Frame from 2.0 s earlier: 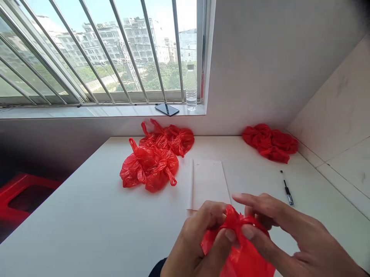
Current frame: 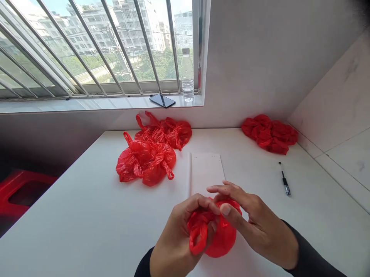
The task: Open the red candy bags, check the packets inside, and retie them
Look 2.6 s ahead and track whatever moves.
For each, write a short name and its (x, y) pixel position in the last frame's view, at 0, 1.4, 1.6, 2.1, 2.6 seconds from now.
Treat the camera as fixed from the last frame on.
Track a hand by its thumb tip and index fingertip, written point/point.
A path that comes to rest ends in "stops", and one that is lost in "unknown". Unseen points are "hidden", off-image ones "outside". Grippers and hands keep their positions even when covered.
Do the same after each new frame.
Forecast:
red plastic candy bag: (216, 228) (215, 224) (214, 227) (200, 232) (165, 168)
left hand: (220, 227)/(220, 219) (181, 225)/(182, 245) (190, 230)/(191, 217) (172, 222)/(172, 203) (28, 217)/(31, 206)
right hand: (222, 206)/(209, 194) (242, 194)/(242, 211) (233, 203)/(229, 208) (200, 213)/(194, 206) (162, 173)/(170, 155)

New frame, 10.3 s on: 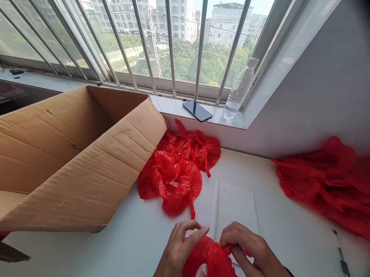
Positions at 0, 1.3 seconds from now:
red plastic candy bag: (209, 260) (237, 263)
left hand: (202, 260)/(209, 235) (198, 263)/(197, 245)
right hand: (234, 246)/(223, 253) outside/(302, 275)

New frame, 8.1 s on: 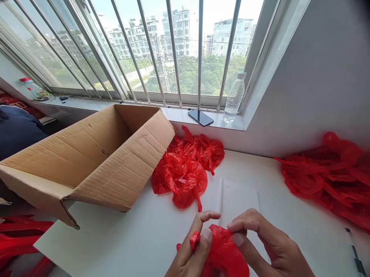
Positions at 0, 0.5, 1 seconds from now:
red plastic candy bag: (220, 255) (212, 256) (213, 247)
left hand: (208, 226)/(215, 219) (200, 238)/(213, 232) (187, 244)/(195, 219)
right hand: (234, 240)/(229, 237) (219, 217)/(207, 212) (231, 214)/(232, 225)

